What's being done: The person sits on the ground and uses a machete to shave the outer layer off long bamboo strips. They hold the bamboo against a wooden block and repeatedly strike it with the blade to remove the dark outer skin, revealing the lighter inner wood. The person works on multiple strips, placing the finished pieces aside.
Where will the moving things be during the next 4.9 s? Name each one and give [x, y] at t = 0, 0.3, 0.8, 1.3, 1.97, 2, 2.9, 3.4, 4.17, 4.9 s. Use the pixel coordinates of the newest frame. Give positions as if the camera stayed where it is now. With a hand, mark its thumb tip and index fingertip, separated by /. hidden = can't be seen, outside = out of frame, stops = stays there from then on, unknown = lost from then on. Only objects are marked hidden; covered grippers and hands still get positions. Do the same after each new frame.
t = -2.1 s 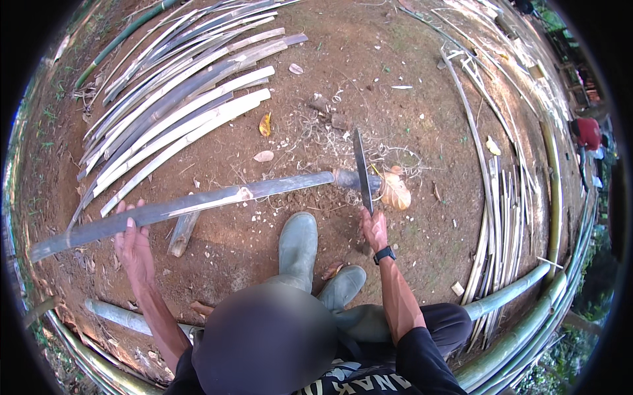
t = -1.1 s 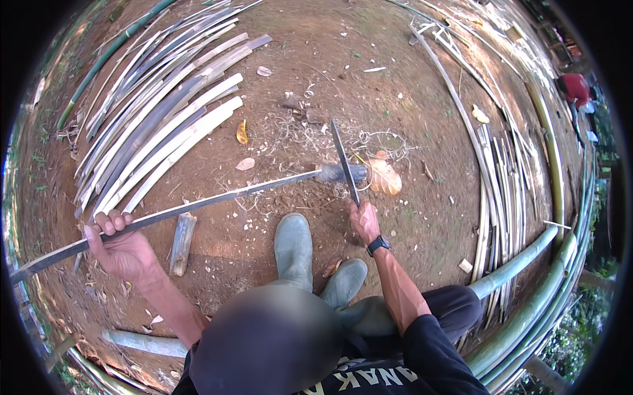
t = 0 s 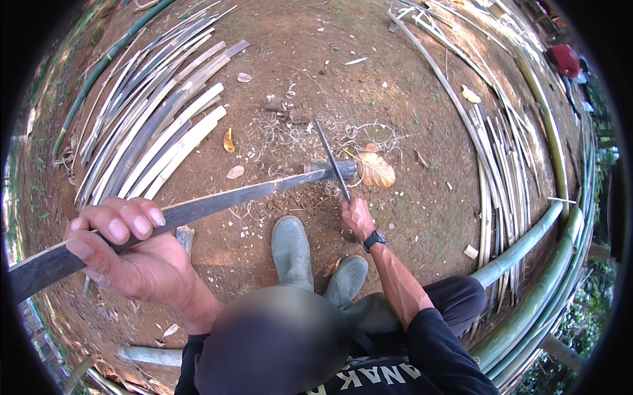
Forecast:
machete: [336, 170] [335, 170] [335, 171] [282, 173] [291, 179] [293, 179] [323, 173] [295, 173] [305, 182] [336, 182]
long dark-skinned bamboo strip: [183, 212] [190, 205] [216, 199] [238, 229] [235, 245] [234, 244] [229, 239] [223, 243] [219, 242] [207, 237]
left hand: [75, 249]/[90, 223] [77, 231]/[97, 206] [74, 224]/[106, 203] [92, 296]/[138, 268] [102, 322]/[146, 289] [101, 322]/[144, 288] [93, 312]/[110, 265] [96, 317]/[130, 272] [93, 306]/[119, 264] [81, 334]/[108, 270]
right hand: [344, 200]/[347, 206] [343, 200]/[347, 207] [343, 200]/[345, 204] [314, 218]/[320, 221] [323, 221]/[325, 223] [320, 221]/[323, 223] [335, 203]/[340, 210] [321, 217]/[323, 221] [333, 218]/[335, 223] [349, 212]/[354, 219]

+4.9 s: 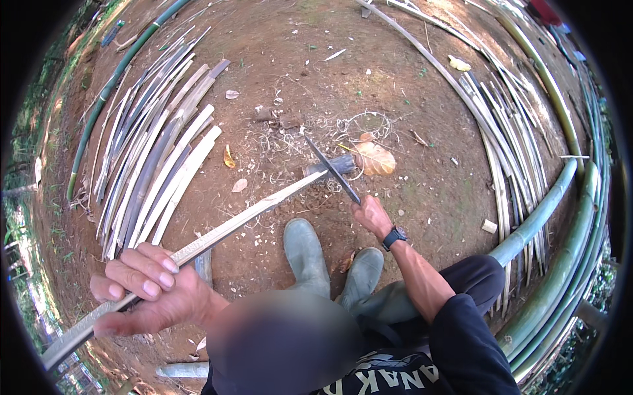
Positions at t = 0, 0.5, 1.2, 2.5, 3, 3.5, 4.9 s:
machete: [338, 178] [290, 179] [285, 198] [280, 191] [301, 193] [338, 183] [304, 194]
long dark-skinned bamboo strip: [195, 249] [203, 248] [205, 258] [198, 255] [194, 256] [195, 257] [212, 257]
left hand: [99, 335]/[118, 284] [120, 361]/[132, 290] [130, 374]/[139, 305] [106, 350]/[134, 296] [99, 348]/[127, 290] [98, 336]/[130, 288] [150, 394]/[132, 305]
right hand: [355, 205]/[362, 211] [320, 215]/[326, 215] [315, 234]/[323, 238] [316, 229]/[322, 231] [326, 227]/[328, 227] [351, 210]/[356, 216] [328, 231]/[336, 235]

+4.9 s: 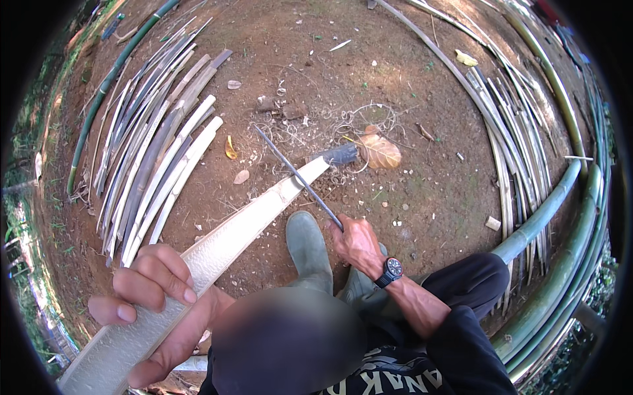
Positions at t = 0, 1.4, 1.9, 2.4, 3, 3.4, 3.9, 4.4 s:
machete: [308, 188] [291, 191] [339, 178] [341, 175] [344, 171] [342, 166] [342, 187] [351, 173]
long dark-skinned bamboo strip: [213, 256] [218, 264] [222, 260] [157, 229] [98, 243] [66, 226] [112, 204] [99, 232]
left hand: outside/[128, 307] outside/[149, 312] outside/[146, 302] [79, 296]/[83, 209] [80, 240]/[88, 229] [57, 225]/[69, 213] [79, 212]/[84, 198] [72, 236]/[76, 225]
right hand: [331, 225]/[339, 229] [322, 227]/[328, 229] [350, 205]/[353, 210] [354, 201]/[360, 207] [356, 193]/[361, 202] [357, 190]/[361, 180] [318, 231]/[324, 236] [353, 208]/[357, 214]

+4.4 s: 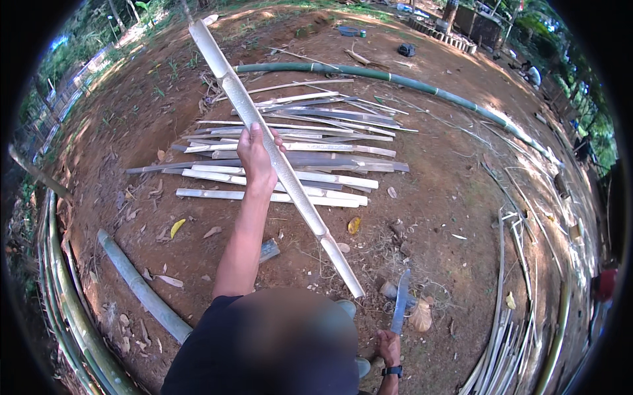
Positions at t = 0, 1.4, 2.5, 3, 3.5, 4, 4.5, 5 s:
machete: [399, 311] [409, 308] [419, 308] [405, 306] [396, 312] stops
long dark-skinned bamboo strip: [273, 156] [311, 251] [316, 257] [288, 236] [356, 213] [306, 268] [299, 276] [310, 278]
left hand: [255, 123]/[267, 126] [238, 193]/[245, 192] [235, 186]/[253, 176] [216, 164]/[245, 164] [351, 224]/[339, 226] [306, 270]/[297, 282] [323, 260]/[313, 293] [325, 265]/[315, 292]
right hand: [379, 330]/[376, 336] [403, 315]/[398, 315] [394, 321]/[411, 296] [397, 319]/[395, 317] [387, 340]/[399, 333] stops

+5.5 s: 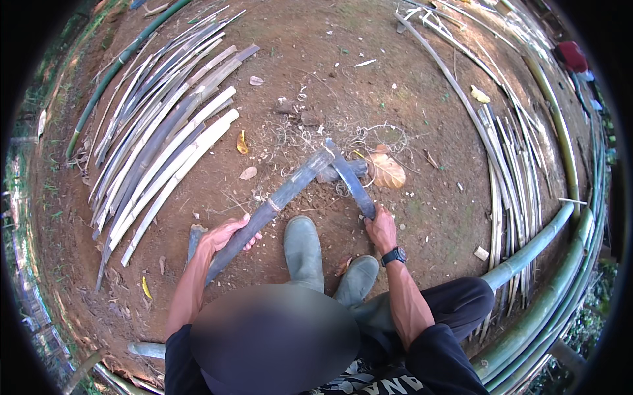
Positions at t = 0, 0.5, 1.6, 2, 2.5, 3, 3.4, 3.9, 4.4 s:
machete: [356, 188] [356, 189] [355, 194] [352, 188] [341, 175] [338, 167] [332, 157] [332, 159] [328, 152]
long dark-skinned bamboo strip: [242, 237] [249, 234] [254, 246] [258, 249] [253, 246] [258, 253] stops
left hand: [246, 214]/[258, 236] [261, 227]/[259, 231] [305, 193]/[308, 179] [314, 196]/[310, 183] [310, 190]/[306, 192] [315, 190]/[311, 191] stops
right hand: [368, 220]/[376, 207] [367, 221]/[374, 217] [355, 218]/[356, 219] [359, 216]/[364, 222] [354, 207]/[355, 203] [348, 194]/[352, 200] [343, 188]/[347, 192] [344, 192]/[347, 194] [338, 183]/[344, 187]

